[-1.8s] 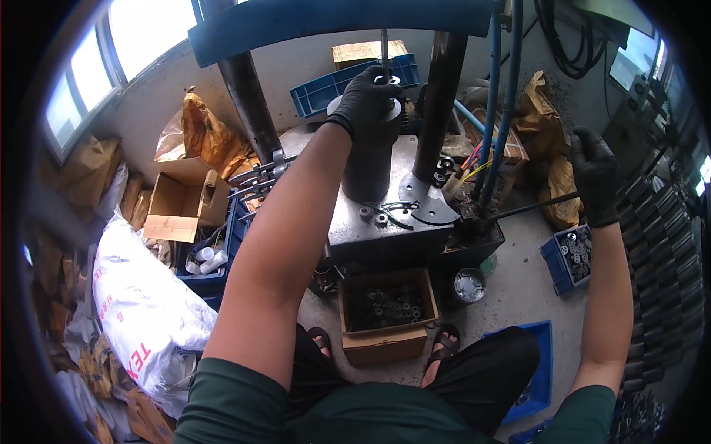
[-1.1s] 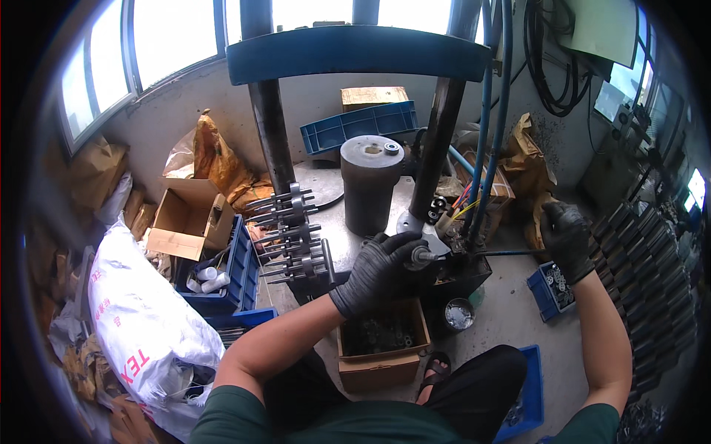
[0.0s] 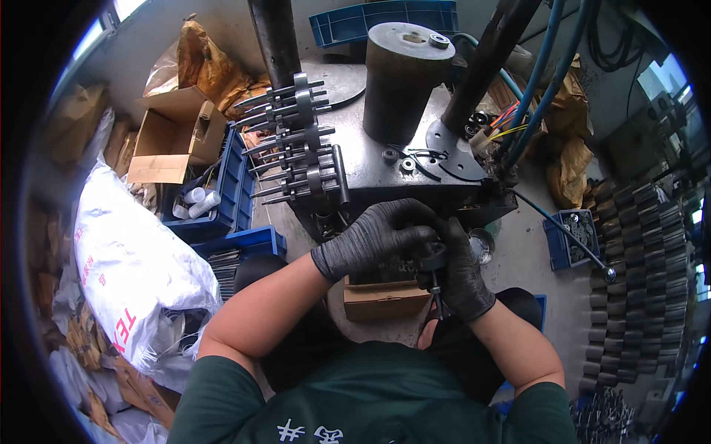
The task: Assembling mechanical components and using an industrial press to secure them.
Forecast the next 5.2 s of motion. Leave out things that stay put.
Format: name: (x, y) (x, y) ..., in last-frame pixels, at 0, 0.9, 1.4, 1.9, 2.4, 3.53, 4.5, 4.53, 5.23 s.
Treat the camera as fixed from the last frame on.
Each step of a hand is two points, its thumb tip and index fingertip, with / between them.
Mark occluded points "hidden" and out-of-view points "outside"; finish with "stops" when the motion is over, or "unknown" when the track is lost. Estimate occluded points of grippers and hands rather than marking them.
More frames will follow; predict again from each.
metal shaft with wheel-shaped rotor: (431, 264) (417, 239) (422, 232) (440, 227) (435, 230) (432, 229) (597, 279) (604, 296) outside
left hand: (430, 236)/(435, 221) (415, 222)/(414, 198) (419, 210)/(419, 190) (419, 215)/(424, 201) (438, 228)/(426, 219) (428, 226)/(420, 221) (392, 214)/(395, 212) (391, 216)/(393, 215) (386, 257)/(388, 252)
right hand: (456, 215)/(419, 217) (444, 229)/(433, 216) (434, 244)/(413, 243) (456, 237)/(426, 243) (451, 239)/(422, 247) (441, 238)/(422, 243) (574, 282)/(629, 280) (581, 296)/(639, 295) (577, 440)/(581, 443)

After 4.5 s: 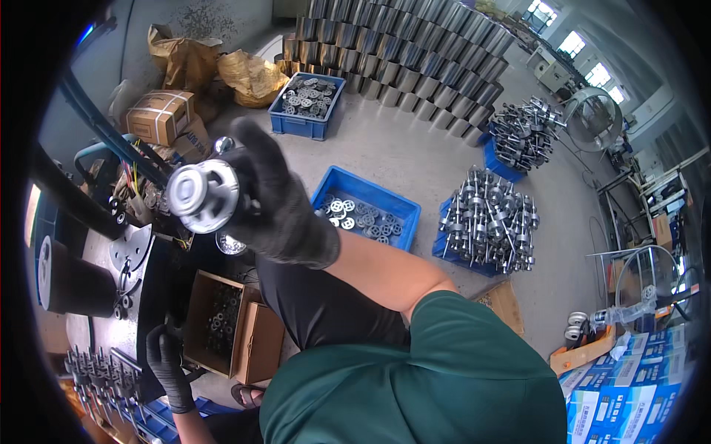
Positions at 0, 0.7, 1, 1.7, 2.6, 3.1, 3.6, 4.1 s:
metal shaft with wheel-shaped rotor: (209, 196) (533, 185) (562, 217) (528, 210) (530, 208) hidden hidden hidden
left hand: (161, 336)/(165, 330) (209, 340)/(207, 334) (217, 326)/(216, 319) (205, 349)/(204, 341) (210, 345)/(209, 336) (198, 350)/(196, 342) (178, 350)/(169, 341) (94, 381)/(90, 380)
right hand: (208, 228)/(245, 113) (527, 181)/(535, 177) (570, 204)/(573, 202) (534, 201)/(536, 203) (535, 194)/(542, 198) (523, 201)/(526, 200) (336, 136)/(339, 136) (194, 303)/(189, 299)

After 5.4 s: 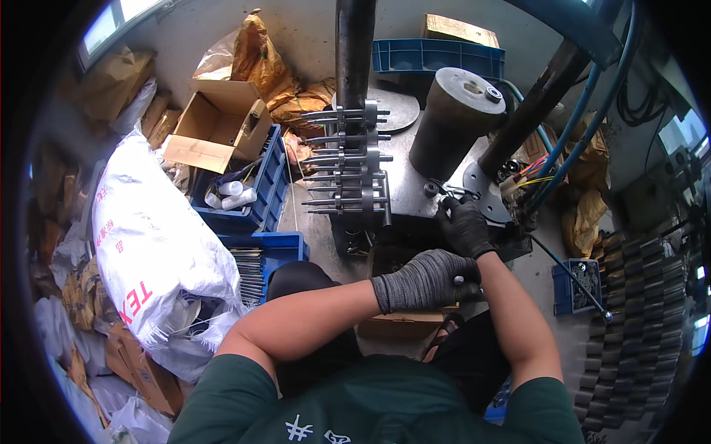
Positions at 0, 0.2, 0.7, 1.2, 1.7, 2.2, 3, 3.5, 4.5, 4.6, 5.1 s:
metal shaft with wheel-shaped rotor: (459, 282) (459, 287) (463, 276) (460, 265) (436, 244) (455, 249) (481, 62) (486, 67) stops
blue press lever with ball knob: (570, 274) (570, 274) (570, 274) (570, 274) (570, 274) (570, 274) (570, 274) (570, 274) (560, 278) (556, 281) (553, 288)
small metal bushing: (448, 205) (447, 206) (501, 90) (491, 91) (495, 92) (495, 92) (495, 92) (495, 92) hidden hidden hidden
left hand: (473, 288)/(478, 278) (467, 294)/(467, 285) (469, 280)/(467, 268) (470, 272)/(469, 260) (467, 255)/(466, 239) (456, 274)/(461, 238) (489, 77)/(484, 53) (492, 84)/(494, 63) (501, 83)/(495, 60) (495, 83)/(494, 60) (495, 83)/(494, 60)
right hand: (441, 212)/(446, 203) (442, 212)/(449, 207) (503, 93)/(509, 88) (505, 104)/(508, 88) (460, 237)/(437, 231) (476, 231)/(452, 230) (464, 247)/(449, 241) (490, 269)/(472, 254) (569, 319)/(566, 308) (560, 330)/(558, 323) (555, 334)/(557, 336)

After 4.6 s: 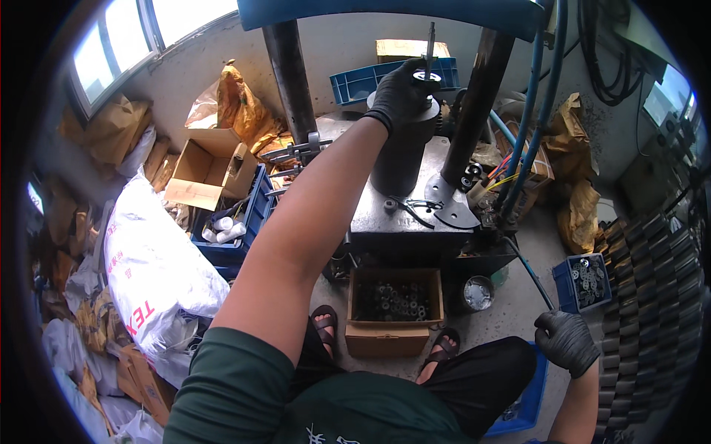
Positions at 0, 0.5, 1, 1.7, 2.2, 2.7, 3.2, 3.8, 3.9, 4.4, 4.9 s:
metal shaft with wheel-shaped rotor: (427, 79) (426, 78) (422, 80) (428, 80) (426, 81) (426, 81) (421, 81) (420, 108) (417, 161) (434, 295) (488, 303)
blue press lever with ball knob: (535, 280) (536, 288) (547, 262) (537, 283) (536, 277) (535, 277) (553, 228) (548, 226) (553, 243) (550, 269) (550, 269)
small metal bushing: hidden hidden hidden hidden hidden hidden hidden hidden hidden (430, 321) (476, 322)
left hand: (434, 92)/(430, 70) (433, 92)/(430, 71) (434, 88)/(423, 77) (439, 87)/(428, 82) (437, 85)/(426, 83) (437, 85)/(426, 82) (436, 88)/(427, 82) (431, 133)/(431, 107) (426, 184)/(430, 154) (433, 299)/(434, 297) (411, 254)/(416, 250)
right hand: (543, 330)/(542, 323) (539, 336)/(543, 337) (575, 267)/(575, 253) (544, 331)/(539, 322) (551, 320)/(546, 305) (549, 321)/(544, 310) (602, 180)/(601, 169) (582, 171)/(587, 174) (579, 208)/(585, 203) (450, 294)/(448, 279) (496, 298)/(490, 296)

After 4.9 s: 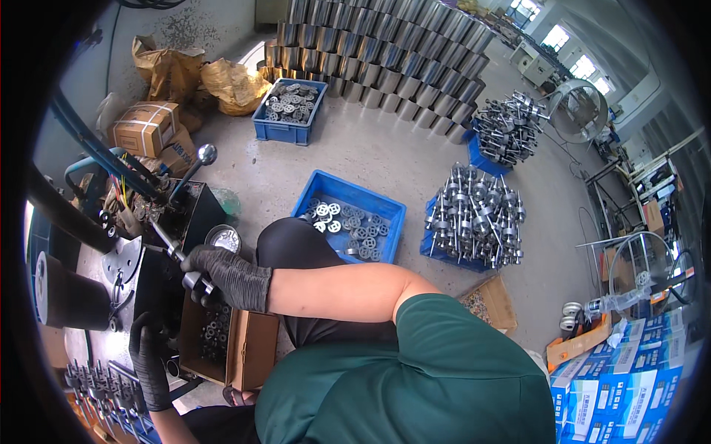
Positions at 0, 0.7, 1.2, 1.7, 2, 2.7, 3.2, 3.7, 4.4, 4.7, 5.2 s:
metal shaft with wheel-shaped rotor: (191, 272) (496, 179) (529, 211) hidden hidden hidden hidden hidden hidden hidden hidden
metal shaft with wheel-shaped rotor: hidden hidden hidden hidden hidden (105, 392) (105, 397) (159, 348) (168, 342) (172, 339) (178, 335)
left hand: (147, 328)/(150, 317) (170, 337)/(169, 330) (173, 345)/(172, 339) (164, 342)/(163, 330) (128, 354)/(127, 342) (104, 411)/(102, 405) (97, 381)/(92, 375) (156, 358)/(148, 343) (205, 361)/(206, 355) (209, 361)/(209, 355) (190, 359)/(187, 348)
right hand: (186, 263)/(187, 265) (498, 172)/(497, 168) (525, 193)/(530, 195) (474, 131)/(474, 128) (257, 182)/(245, 176) (201, 328)/(194, 325) (179, 323)/(175, 321) (144, 315)/(136, 309) (103, 317)/(98, 317) unknown

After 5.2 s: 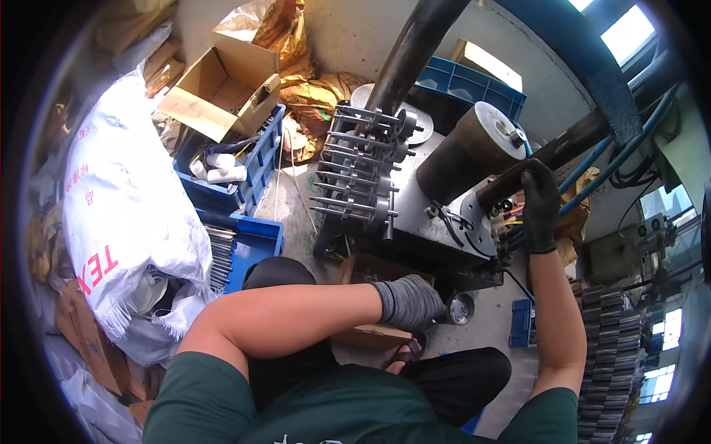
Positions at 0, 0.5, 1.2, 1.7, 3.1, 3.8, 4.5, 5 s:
metal shaft with wheel-shaped rotor: (447, 312) (445, 285) (450, 243) (508, 99) (522, 117) stops
blue press lever with ball knob: (524, 289) (524, 289) (524, 289) (524, 289) (544, 307) (525, 321) (531, 314) (554, 303)
left hand: (423, 320)/(427, 313) (454, 293)/(460, 275) (447, 266)/(456, 235) (513, 108)/(512, 96) (524, 136)/(525, 116) (517, 128)/(522, 113) (519, 133)/(523, 118) (528, 130)/(516, 118)
right hand: (517, 174)/(521, 163) (451, 278)/(435, 273) (466, 268)/(443, 258) (422, 278)/(407, 279) (551, 330)/(550, 318) (522, 361)/(520, 358) (534, 354)/(530, 346) (592, 305)/(595, 294)

